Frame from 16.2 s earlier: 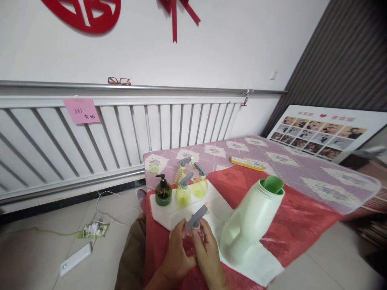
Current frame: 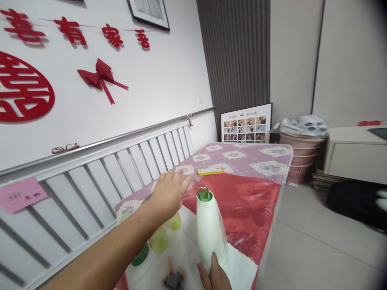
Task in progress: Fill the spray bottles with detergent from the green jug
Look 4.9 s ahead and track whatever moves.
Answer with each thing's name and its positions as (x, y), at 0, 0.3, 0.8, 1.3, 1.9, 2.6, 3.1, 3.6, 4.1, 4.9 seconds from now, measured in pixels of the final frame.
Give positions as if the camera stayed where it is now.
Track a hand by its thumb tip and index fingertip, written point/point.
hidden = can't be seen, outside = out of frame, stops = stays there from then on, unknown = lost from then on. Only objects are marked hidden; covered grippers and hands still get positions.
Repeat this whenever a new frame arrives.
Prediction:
pink translucent spray bottle: (186, 188) (155, 218) (137, 279) (141, 262) (138, 263) (141, 261) stops
grey and pink spray head: (174, 278) (174, 278) (174, 278) (174, 278) (168, 276) (156, 246) (130, 216) (134, 234) (133, 230) (134, 233)
pale green detergent jug: (211, 231) (209, 227) (206, 231) (202, 229) stops
left hand: (178, 196)/(189, 176) (161, 228)/(145, 203) (145, 285)/(126, 270) (150, 269)/(133, 252) (148, 269)/(131, 253) (151, 271)/(133, 253) stops
right hand: (200, 263)/(202, 254) (198, 262)/(202, 259) (199, 266)/(203, 254) (182, 288)/(176, 268) (176, 269)/(172, 273) (159, 248)/(153, 242) (127, 225)/(129, 219) (132, 242)/(132, 236) (133, 239)/(133, 235) (139, 245)/(139, 234)

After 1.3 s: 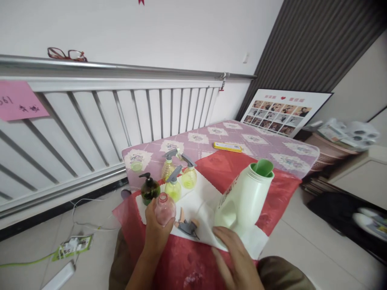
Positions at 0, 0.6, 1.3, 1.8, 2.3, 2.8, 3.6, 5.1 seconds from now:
grey and pink spray head: (187, 227) (184, 225) (194, 206) (178, 170) (165, 187) (165, 182) (163, 185) (165, 186)
left hand: (170, 216)/(153, 199) (167, 215)/(151, 199) (169, 217)/(153, 199) (169, 217)/(153, 198) (169, 217)/(154, 199) (169, 217)/(155, 199) (169, 217)/(153, 200) (176, 234)/(166, 218)
right hand: (217, 247)/(211, 229) (195, 223)/(188, 224) (199, 209)/(190, 201) (174, 179)/(173, 173) (163, 194)/(161, 187) (164, 191)/(162, 186) (166, 196)/(165, 186) unknown

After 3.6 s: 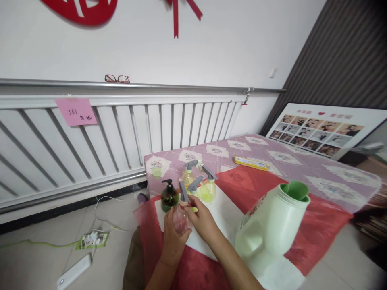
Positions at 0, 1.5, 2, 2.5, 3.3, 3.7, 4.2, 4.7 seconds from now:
left hand: (186, 228)/(172, 208) (194, 247)/(185, 229) outside/(253, 287) (232, 272)/(219, 246) (247, 268)/(243, 255) (233, 241)/(222, 236) (228, 208)/(234, 229) (235, 206)/(239, 237)

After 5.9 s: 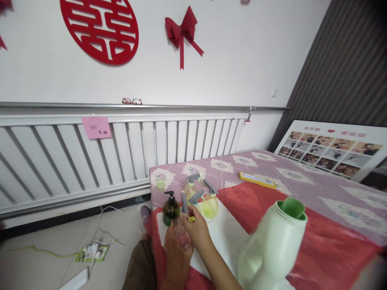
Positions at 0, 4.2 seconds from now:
grey and pink spray head: (184, 205) (217, 244)
pale green detergent jug: (273, 250) (289, 261)
right hand: (183, 215)/(183, 208) (261, 271)/(259, 264)

